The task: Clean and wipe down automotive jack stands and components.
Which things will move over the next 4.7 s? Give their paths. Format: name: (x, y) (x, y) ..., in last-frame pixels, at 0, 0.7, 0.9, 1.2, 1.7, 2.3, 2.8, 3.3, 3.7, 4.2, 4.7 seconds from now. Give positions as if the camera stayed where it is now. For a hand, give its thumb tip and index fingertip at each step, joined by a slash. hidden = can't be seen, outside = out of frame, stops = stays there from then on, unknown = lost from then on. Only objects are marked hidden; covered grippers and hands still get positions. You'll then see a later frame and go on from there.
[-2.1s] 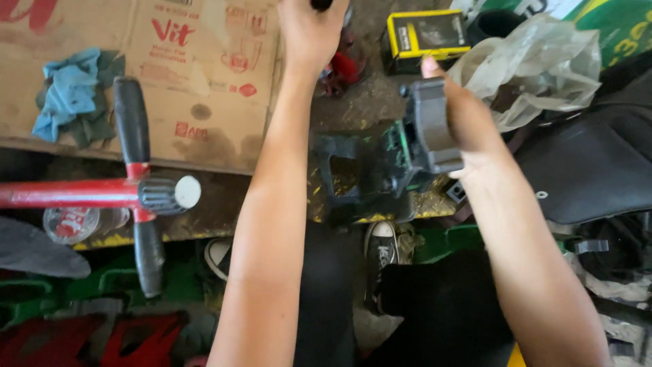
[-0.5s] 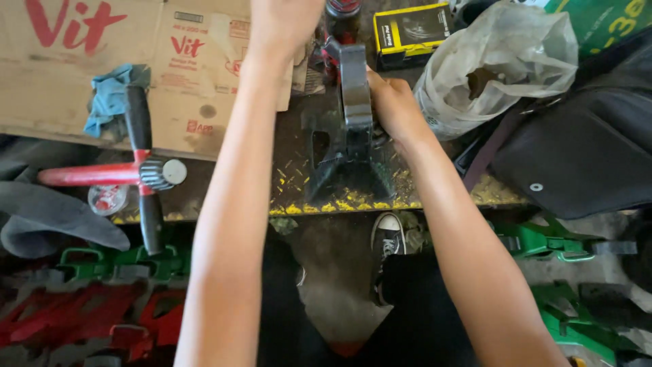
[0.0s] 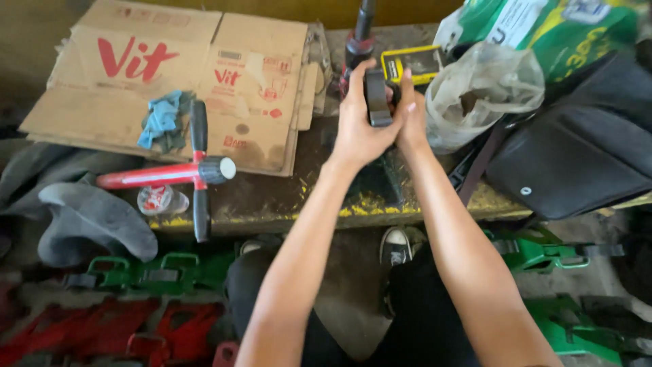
dark green jack stand base: (371, 168) (375, 167) (372, 172) (368, 188) (385, 164) (357, 152) stops
black toothed ratchet bar with saddle: (377, 99) (387, 64) (387, 31) (351, 66) (254, 222) (288, 218) (271, 220) (247, 220) (234, 197) (226, 197) (224, 204)
yellow-green rag: hidden hidden hidden hidden hidden (347, 190) (315, 232) (303, 233) (292, 217) (303, 214) (312, 212)
left hand: (413, 112)/(374, 60) (416, 60)/(390, 19) (425, 14)/outside (421, 21)/(368, 3) (246, 238)/(222, 173) (297, 235)/(302, 181) (285, 241)/(287, 182) (260, 243)/(263, 185) (200, 202)/(227, 154) (111, 205)/(142, 160) (149, 167)/(100, 158)
right hand: (407, 75)/(384, 97) (402, 97)/(390, 106) (403, 92)/(390, 115) (401, 99)/(386, 113) (411, 124)/(400, 134) (346, 192)/(348, 186) (318, 205)/(309, 213) (301, 209)/(292, 212) (298, 180)/(285, 197) (300, 175)/(326, 204) (309, 175)/(299, 209)

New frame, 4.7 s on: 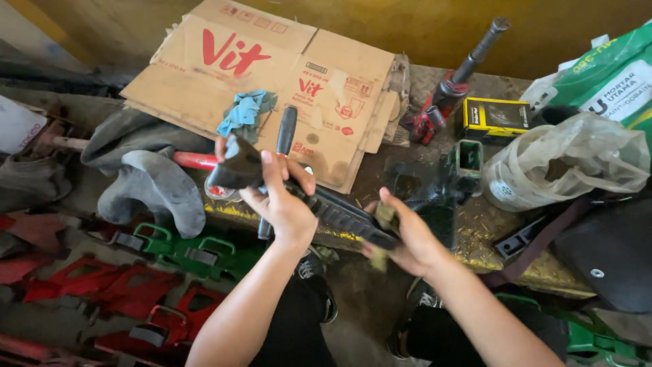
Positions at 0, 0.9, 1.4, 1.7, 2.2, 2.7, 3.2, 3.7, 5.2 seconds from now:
black toothed ratchet bar with saddle: (311, 202) (300, 197) (301, 197) (303, 196) (313, 193) (384, 218) (381, 223) (377, 238) (356, 245)
yellow-green rag: (383, 226) (381, 223) (383, 229) (380, 232) (372, 234) (401, 201) (400, 189) (406, 181) (383, 218)
left hand: (270, 155)/(221, 138) (254, 190)/(260, 174) (227, 161)/(239, 122) (230, 155)/(267, 141) (251, 161)/(267, 120) (364, 194)/(365, 139) (368, 199)/(390, 145) (366, 194)/(396, 170) (366, 190)/(383, 182)
right hand: (387, 190)/(370, 221) (386, 202)/(387, 215) (386, 237)/(370, 216) (396, 246)/(373, 231) (386, 246)/(369, 233) (400, 205)/(397, 189) (408, 208)/(403, 196) (418, 195)/(410, 181) (396, 234)/(372, 200)

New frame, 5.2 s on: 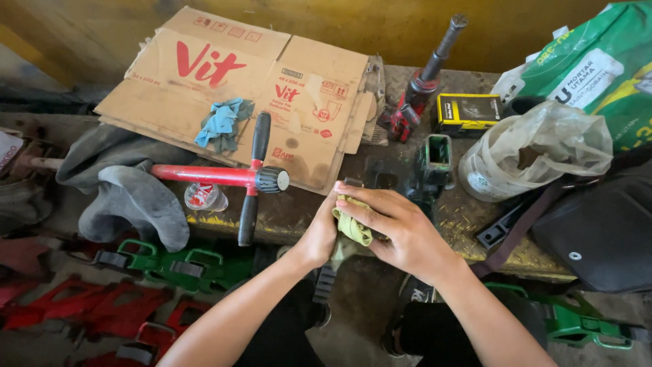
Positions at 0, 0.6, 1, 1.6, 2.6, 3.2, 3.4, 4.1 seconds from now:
black toothed ratchet bar with saddle: (334, 250) (356, 213) (340, 225) (359, 219) (375, 223) (361, 254) (358, 239) (339, 242)
yellow-green rag: (354, 222) (379, 200) (353, 212) (371, 193) hidden (405, 187) (404, 182) (368, 191)
left hand: (340, 195)/(359, 186) (365, 220)/(359, 179) (334, 243)/(347, 170) (352, 245)/(356, 167) (363, 200)/(380, 206) (391, 237)/(380, 260) (394, 227)/(379, 247) (380, 229)/(374, 216)
right hand: (368, 237)/(339, 205) (376, 195)/(365, 172) (343, 224)/(346, 174) (376, 186)/(371, 178) (385, 180)/(391, 199) (384, 184)/(390, 199) (413, 168)/(393, 173) (364, 202)/(356, 187)

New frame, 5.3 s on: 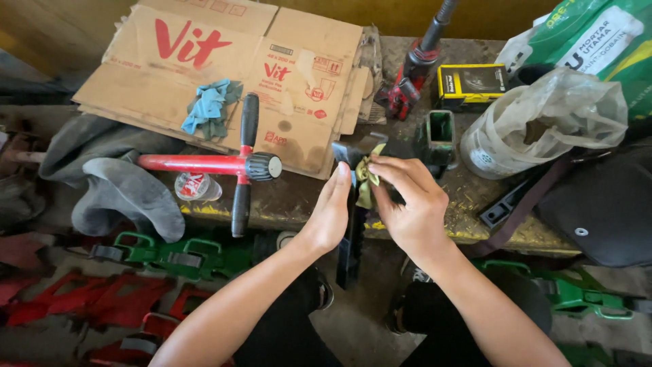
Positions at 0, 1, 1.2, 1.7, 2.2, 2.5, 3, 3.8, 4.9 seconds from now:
black toothed ratchet bar with saddle: (352, 209) (320, 195) (315, 191) (307, 184) (286, 180) (285, 178) (294, 205) (368, 256) (352, 252)
yellow-green rag: (368, 175) (329, 210) (335, 253) (338, 243) (357, 251) (361, 224) (344, 224) (405, 168) (381, 156)
left hand: (342, 166)/(367, 157) (280, 150)/(321, 161) (273, 149)/(311, 153) (257, 144)/(302, 147) (218, 152)/(269, 141) (216, 149)/(264, 142) (219, 170)/(268, 151) (361, 184)/(375, 190) (359, 187)/(366, 194)
right hand: (375, 179)/(374, 162) (343, 237)/(332, 211) (350, 267)/(340, 250) (349, 259)/(336, 239) (363, 264)/(355, 247) (358, 242)/(356, 220) (347, 229)/(332, 237) (412, 176)/(401, 154) (396, 151)/(366, 152)

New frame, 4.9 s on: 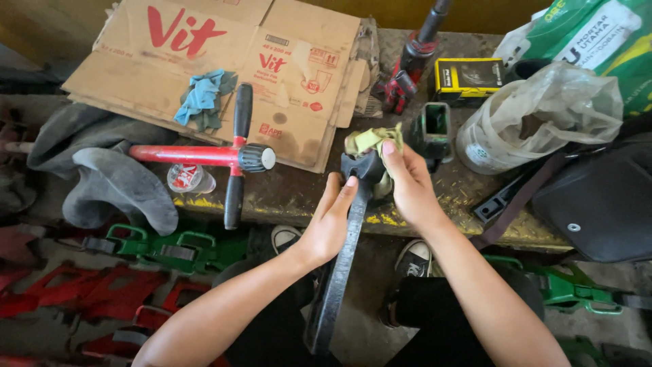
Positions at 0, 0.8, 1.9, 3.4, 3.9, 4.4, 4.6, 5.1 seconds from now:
black toothed ratchet bar with saddle: (344, 245) (336, 256) (327, 226) (325, 205) (322, 203) hidden hidden hidden
yellow-green rag: (375, 148) (336, 166) (304, 260) (293, 261) (295, 272) (300, 231) (299, 239) (309, 218)
left hand: (352, 179)/(359, 187) (334, 175)/(354, 174) (315, 153)/(333, 189) (335, 164)/(338, 183) (328, 156)/(334, 181) (332, 169)/(340, 180) (332, 171)/(340, 181) (344, 175)/(355, 182)
right hand: (390, 143)/(360, 144) (354, 187)/(339, 165) (326, 285)/(312, 276) (311, 268)/(299, 251) (304, 290)/(286, 278) (309, 252)/(299, 239) (315, 249)/(299, 246) (314, 237)/(301, 218)

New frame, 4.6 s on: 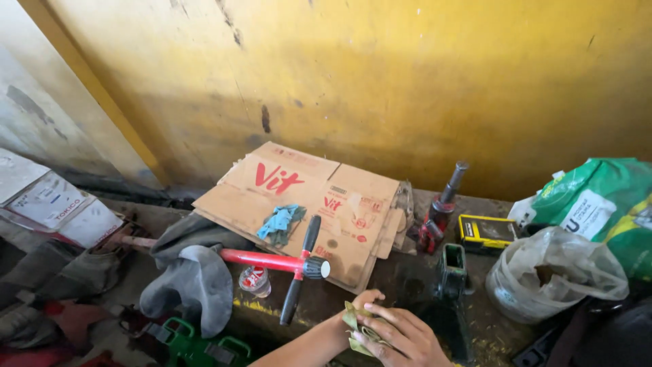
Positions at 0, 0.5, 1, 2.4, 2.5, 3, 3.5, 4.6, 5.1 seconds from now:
black toothed ratchet bar with saddle: hidden hidden (373, 314) (375, 296) (376, 315) (364, 360) (367, 346) (423, 320) (409, 314)
yellow-green rag: (360, 326) (370, 309) (376, 306) (384, 359) (383, 352) (377, 320) hidden (402, 326) (432, 283)
left hand: (379, 284)/(385, 295) (392, 289)/(401, 298) (381, 278)/(394, 289) (401, 307)/(388, 307) (399, 322)/(389, 318) (397, 365)/(389, 352) (392, 344)/(390, 337) (421, 350)/(426, 318) (415, 326)/(424, 292)
right hand: (371, 340)/(360, 331) (371, 329)/(366, 305) (393, 311)/(395, 308) (382, 332)/(370, 333) (383, 330)/(373, 323) (388, 308)/(379, 324) (387, 309)/(398, 345) (392, 342)/(407, 347) (452, 291)/(451, 281)

